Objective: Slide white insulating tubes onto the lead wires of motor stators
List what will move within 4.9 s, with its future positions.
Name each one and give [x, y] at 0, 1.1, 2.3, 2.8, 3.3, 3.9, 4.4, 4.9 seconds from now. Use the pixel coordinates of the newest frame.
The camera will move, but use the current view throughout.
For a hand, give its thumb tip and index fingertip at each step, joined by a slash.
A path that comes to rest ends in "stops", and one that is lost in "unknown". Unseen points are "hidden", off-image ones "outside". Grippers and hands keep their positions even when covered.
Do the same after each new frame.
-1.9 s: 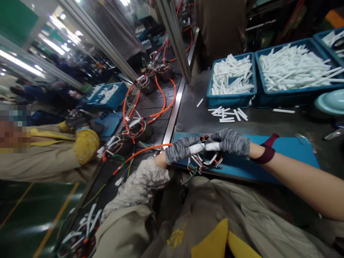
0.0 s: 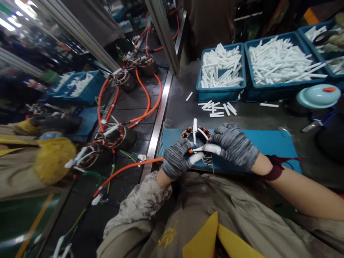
white insulating tube: hidden [230, 108] [220, 139] [215, 140] [211, 141] [208, 143] stops
white insulating tube: hidden hidden hidden hidden [221, 104] [232, 146] [226, 149] [221, 149]
left hand: [202, 152]/[195, 144] [195, 149]/[195, 142] [198, 148]/[196, 142] [198, 148]/[194, 142] [199, 147]/[195, 141] [194, 147]/[198, 144] stops
right hand: [204, 145]/[211, 145] [225, 112]/[228, 105] [222, 140]/[219, 137] unknown

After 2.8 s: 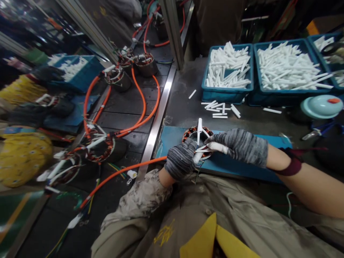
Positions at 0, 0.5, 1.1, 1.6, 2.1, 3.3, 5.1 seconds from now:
white insulating tube: [219, 142] [214, 143] stops
white insulating tube: hidden [227, 106] [235, 151] [228, 154] [224, 153] [223, 153] [270, 130]

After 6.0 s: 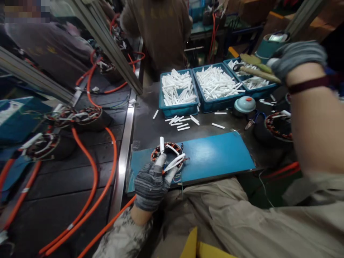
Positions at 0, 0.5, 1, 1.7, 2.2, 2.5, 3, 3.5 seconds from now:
copper-wound stator with orange cable: [168, 160] [175, 158] [175, 153] [173, 154] [172, 157] stops
white insulating tube: [176, 160] [180, 157] [180, 148] [179, 147] [178, 150] [178, 150] [179, 152] [182, 151]
white insulating tube: hidden hidden hidden [193, 149] [187, 154] [184, 156] [181, 158] [192, 156]
left hand: [172, 164]/[164, 153] [175, 163]/[166, 151] [175, 159]/[170, 148] [171, 166]/[175, 154] [169, 165]/[175, 155] [170, 165]/[174, 154] [170, 166]/[177, 156] [171, 174]/[168, 161]

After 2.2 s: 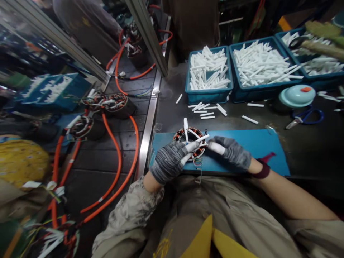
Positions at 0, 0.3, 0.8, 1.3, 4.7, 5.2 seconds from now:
copper-wound stator with orange cable: [190, 144] [189, 144] [190, 145] [190, 145] [121, 79] [121, 79]
copper-wound stator with orange cable: hidden hidden hidden hidden [141, 212] [137, 196]
white insulating tube: [210, 145] [207, 146] [203, 148] [213, 148] hidden hidden
left hand: [191, 152]/[198, 143] [192, 152]/[197, 142] [191, 153]/[200, 144] [189, 160]/[187, 147] [130, 218]/[129, 208] unknown
right hand: [206, 145]/[207, 151] [206, 138]/[209, 157] [206, 139]/[204, 158] [226, 149]/[222, 152] [227, 159]/[223, 153] [198, 168]/[192, 161]

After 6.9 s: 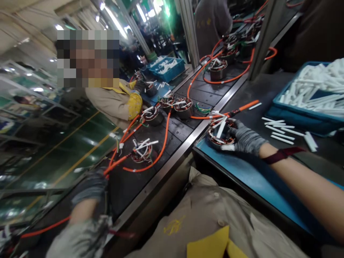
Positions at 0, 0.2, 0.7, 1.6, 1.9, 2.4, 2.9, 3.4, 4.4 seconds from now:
copper-wound stator with orange cable: [223, 133] [228, 138] [239, 146] [257, 155] [258, 157] [259, 157] [257, 156] [262, 158] [274, 155]
right hand: [221, 147]/[222, 132] [230, 154]/[227, 138] [250, 167]/[251, 148] [274, 150]/[264, 149] [283, 163]/[272, 148] [267, 153]/[256, 149] [258, 150]/[255, 151] [291, 164]/[285, 160] [280, 139]/[281, 137]

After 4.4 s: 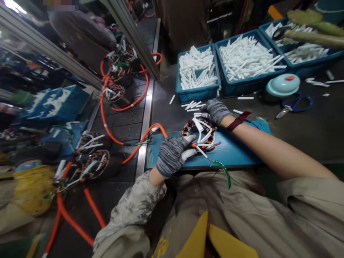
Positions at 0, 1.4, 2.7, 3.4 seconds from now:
white insulating tube: [200, 115] [225, 130] stops
white insulating tube: hidden hidden [236, 138] [229, 147]
left hand: [196, 149]/[195, 135] [198, 145]/[203, 136] [205, 150]/[211, 142] [205, 153]/[210, 148]
right hand: [201, 114]/[201, 113] [221, 132]/[221, 131] [234, 139]/[232, 136] [223, 150]/[219, 144]

